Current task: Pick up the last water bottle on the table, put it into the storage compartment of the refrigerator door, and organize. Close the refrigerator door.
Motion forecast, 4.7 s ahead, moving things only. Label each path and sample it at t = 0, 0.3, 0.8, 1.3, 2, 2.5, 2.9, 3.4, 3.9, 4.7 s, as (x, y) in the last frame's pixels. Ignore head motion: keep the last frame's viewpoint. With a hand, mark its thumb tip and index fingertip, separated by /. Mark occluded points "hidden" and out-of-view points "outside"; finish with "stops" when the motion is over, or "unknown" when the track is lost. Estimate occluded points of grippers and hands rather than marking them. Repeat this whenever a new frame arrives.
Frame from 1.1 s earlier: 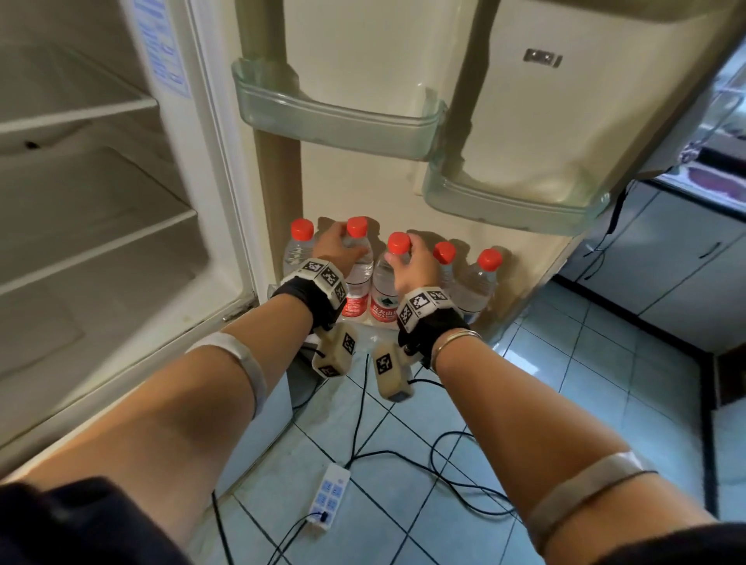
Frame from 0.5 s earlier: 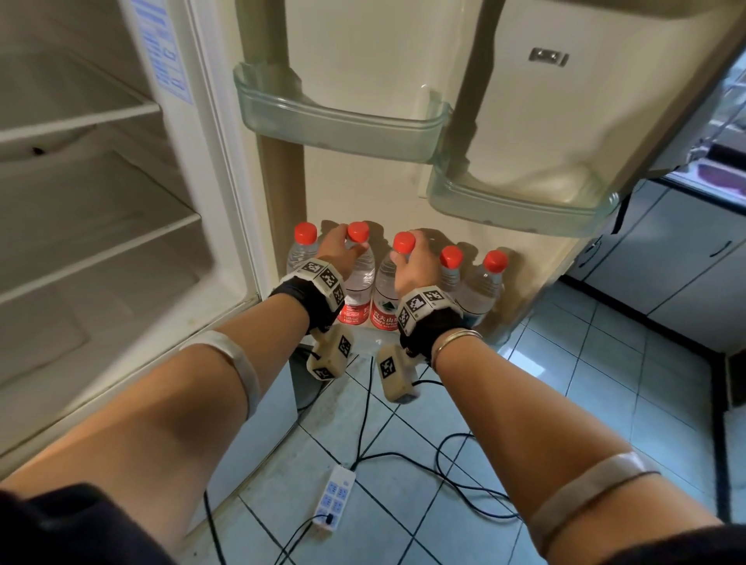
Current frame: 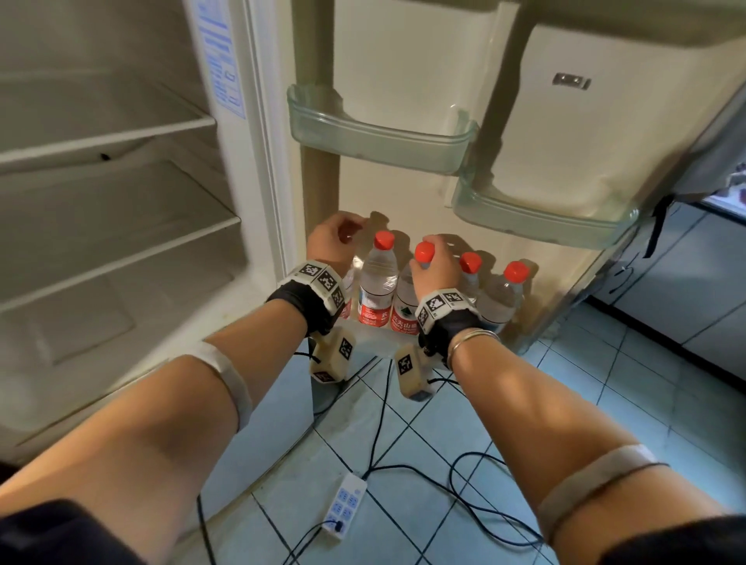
refrigerator door: (478, 169) (478, 169) (478, 169) (478, 169) (478, 169) (475, 187) (487, 208) (482, 274) (326, 330) (83, 183)
red-capped water bottle: (411, 291) (411, 291) (412, 290) (414, 292) (429, 307) (429, 307) (429, 307) (429, 307) hidden hidden
red-capped water bottle: (346, 280) (340, 276) (345, 273) (344, 267) (308, 260) (308, 260) (308, 260) (308, 260) hidden hidden
left hand: (350, 240)/(358, 222) (350, 258)/(335, 228) (352, 246)/(340, 226) (347, 247)/(335, 222) (414, 290)/(404, 278) (411, 302)/(401, 291) (391, 333)/(381, 320) (285, 433)/(279, 411) outside/(114, 560) outside
right hand: (413, 259)/(422, 240) (413, 258)/(423, 240) (413, 259)/(424, 239) (433, 260)/(435, 246) (610, 284)/(625, 268) (592, 262)/(629, 234) (620, 295)/(649, 271) (573, 407)/(610, 370) outside/(441, 444) outside

